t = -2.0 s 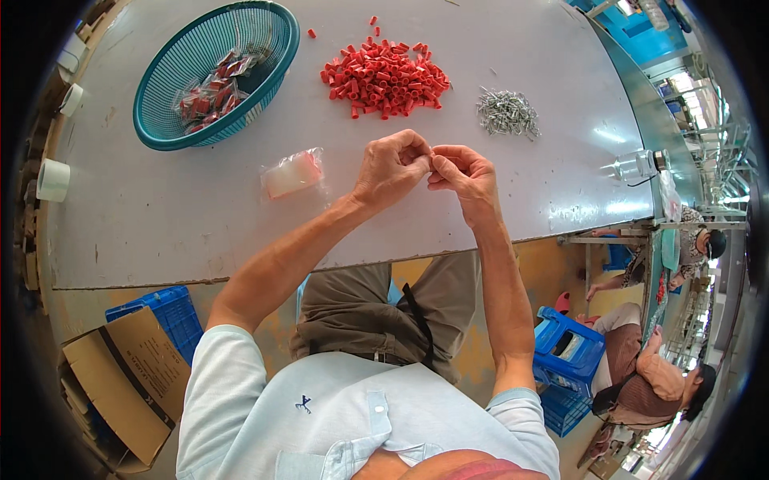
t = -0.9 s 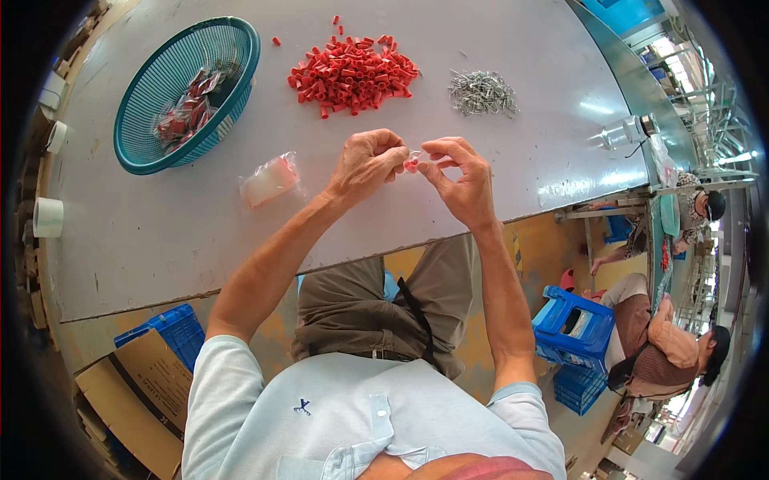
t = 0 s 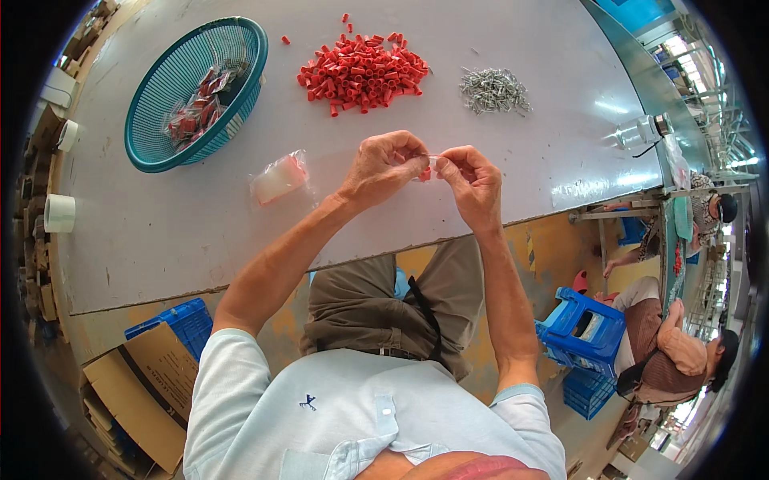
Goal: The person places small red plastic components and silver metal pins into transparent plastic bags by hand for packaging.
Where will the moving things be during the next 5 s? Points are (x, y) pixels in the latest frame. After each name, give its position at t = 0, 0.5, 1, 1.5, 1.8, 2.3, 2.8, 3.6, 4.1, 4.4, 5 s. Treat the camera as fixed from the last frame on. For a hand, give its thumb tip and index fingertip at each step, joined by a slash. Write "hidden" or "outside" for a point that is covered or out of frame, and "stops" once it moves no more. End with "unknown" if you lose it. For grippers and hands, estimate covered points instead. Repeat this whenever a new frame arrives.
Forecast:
small clear plastic bag: (429, 169) (432, 172) (452, 146) hidden hidden hidden hidden hidden hidden hidden hidden
small clear plastic bag: hidden hidden hidden hidden hidden hidden (352, 159) (419, 164) (399, 148) (428, 149) (414, 152)
clear pack of empty zip bags: (279, 179) (279, 179) (279, 179) (279, 179) (279, 179) (315, 174) (315, 172) (307, 173) stops
left hand: (427, 162)/(425, 159) (428, 166)/(429, 161) (433, 146)/(432, 144) (431, 220)/(424, 217) (329, 200)/(331, 201) (318, 194)/(318, 184) (319, 192)/(318, 182) (411, 164)/(415, 157) (392, 151)/(385, 154) (428, 147)/(421, 147) (411, 159)/(412, 155)
right hand: (440, 160)/(439, 159) (441, 166)/(439, 163) (460, 144)/(458, 145) (319, 84)/(315, 84) (339, 159)/(332, 159) (336, 162)/(341, 163) (355, 153)/(353, 154) (435, 166)/(427, 160) (418, 157)/(421, 150) (437, 139)/(435, 142) (426, 147)/(418, 148)

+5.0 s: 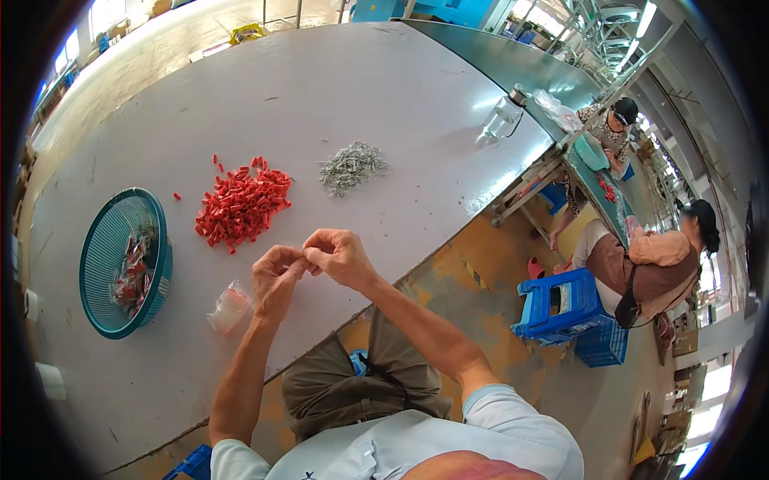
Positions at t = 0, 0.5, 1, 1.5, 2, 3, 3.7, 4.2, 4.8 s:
small clear plastic bag: (303, 256) (300, 251) (294, 238) (307, 244) (314, 250) (313, 245) (309, 248) (313, 240) (312, 239)
left hand: (304, 262)/(303, 258) (296, 252)/(295, 250) (295, 246)/(293, 245) (304, 249)/(302, 248) (311, 254)/(312, 250) (310, 256)/(307, 257) (303, 253)/(303, 250) stops
right hand: (309, 248)/(304, 252) (305, 250)/(309, 247) (304, 243)/(300, 243) (311, 240)/(310, 244) (315, 247)/(317, 250) (320, 250)/(319, 252) (314, 260)/(312, 257) (341, 198)/(345, 186) (342, 190)/(343, 187)

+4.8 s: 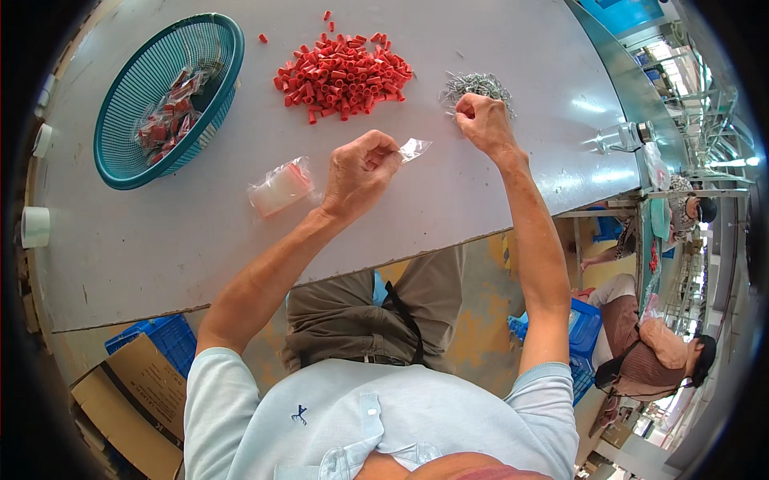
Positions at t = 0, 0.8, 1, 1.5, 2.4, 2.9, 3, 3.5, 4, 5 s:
small clear plastic bag: (412, 150) (398, 144) (398, 148) (401, 156) (404, 154) (405, 153) (404, 152) (401, 153) (412, 156) (384, 153)
silver metal pin: hidden (415, 153) (400, 153) hidden hidden hidden hidden hidden hidden hidden
silver metal pin: hidden hidden hidden hidden hidden (446, 106) (448, 107) (405, 155) hidden hidden
left hand: (396, 158)/(395, 153) (389, 148)/(386, 144) (388, 148)/(386, 145) (393, 154)/(394, 155) (391, 155)/(393, 154) (393, 153)/(393, 152) (391, 153)/(392, 152) (392, 155)/(394, 154) (401, 156)/(403, 155) (375, 151)/(376, 148)
right hand: (458, 114)/(459, 111) (421, 151)/(418, 147) (401, 153)/(404, 148) (404, 161)/(407, 152) (462, 118)/(465, 113) (454, 114)/(454, 111) (456, 115)/(454, 112) (411, 156)/(411, 149) (416, 162)/(420, 142) (419, 153)/(420, 152)

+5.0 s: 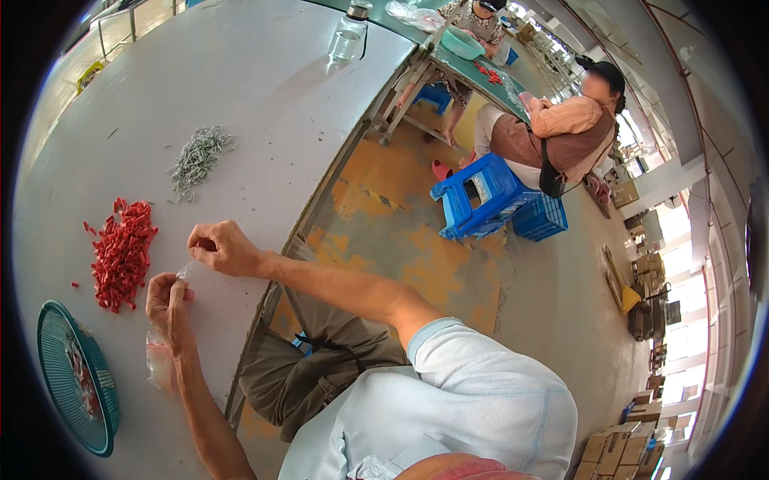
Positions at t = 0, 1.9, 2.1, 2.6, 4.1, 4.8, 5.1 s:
small clear plastic bag: (184, 274) (188, 266) (176, 282) (198, 263) (188, 267) stops
right hand: (194, 250)/(196, 248) (200, 252)/(199, 251) (191, 261)/(189, 260) (196, 243)/(197, 241) (185, 265)/(186, 258) (157, 225)/(153, 213) (154, 226)/(152, 217)

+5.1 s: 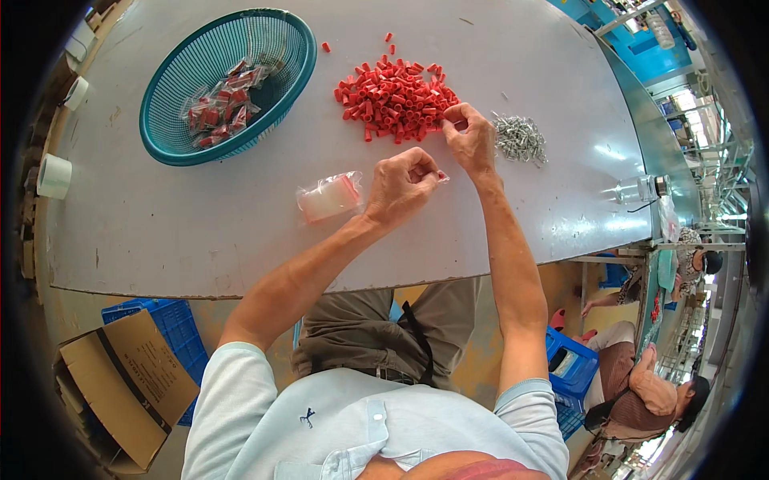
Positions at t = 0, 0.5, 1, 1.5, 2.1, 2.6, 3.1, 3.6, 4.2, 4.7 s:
small clear plastic bag: (442, 178) (439, 171) (443, 187) (437, 192) (427, 173) (430, 193) (445, 202) (447, 203) (437, 210) (443, 224)
small red plastic component: (446, 122) (444, 179) hidden hidden hidden hidden hidden (447, 204) (444, 215) (442, 224)
left hand: (433, 175)/(433, 173) (432, 170)/(432, 167) (437, 183)/(439, 179) (435, 192)/(437, 188) (412, 182)/(416, 178) (423, 187)/(425, 186) (428, 191)/(430, 189) (441, 191)/(438, 191) (440, 205)/(437, 202) (442, 212)/(443, 211)
right hand: (443, 120)/(449, 113) (451, 180)/(459, 168) (446, 185)/(445, 181) (444, 191)/(448, 191) (435, 179)/(438, 184) (440, 204)/(441, 200) (450, 212)/(465, 197) (455, 206)/(455, 203) (453, 213)/(450, 207) (453, 222)/(453, 219)

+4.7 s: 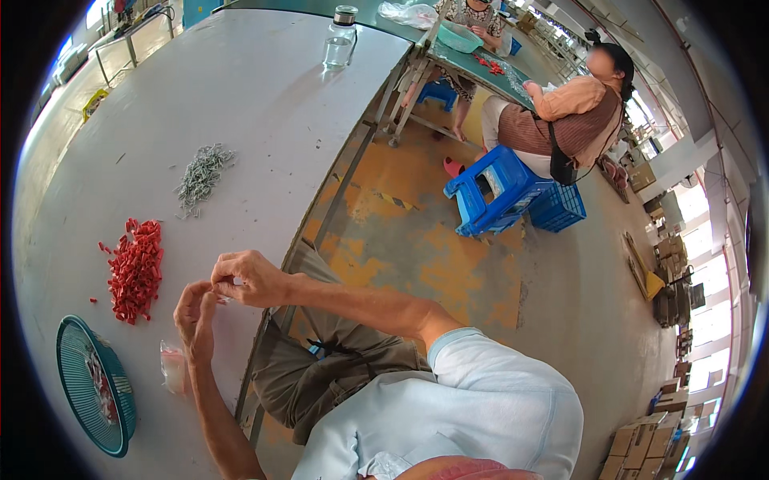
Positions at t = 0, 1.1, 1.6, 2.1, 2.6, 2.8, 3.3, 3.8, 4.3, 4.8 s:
small clear plastic bag: (221, 296) (223, 289) (222, 287) (222, 282) (228, 280) (167, 277) hidden hidden hidden hidden
small clear plastic bag: hidden hidden hidden hidden hidden hidden hidden hidden (180, 340) (178, 312)
small red plastic component: (221, 298) hidden (220, 287) (219, 283) (228, 283) (162, 276) hidden hidden hidden hidden
left hand: (212, 292)/(214, 289) (218, 287)/(217, 281) (212, 287)/(212, 283) (211, 286)/(210, 282) (219, 281)/(218, 277) (211, 278)/(209, 278) (254, 313)/(251, 312) (190, 376)/(183, 372) (190, 373)/(183, 371) (184, 374)/(175, 370)
right hand: (220, 290)/(219, 288) (219, 280)/(219, 278) (220, 275)/(220, 272) (223, 273)/(225, 271) (230, 267)/(229, 267) (168, 267)/(166, 266) (152, 310)/(151, 311) (179, 336)/(177, 336) (179, 342)/(183, 338) (175, 304)/(175, 306)

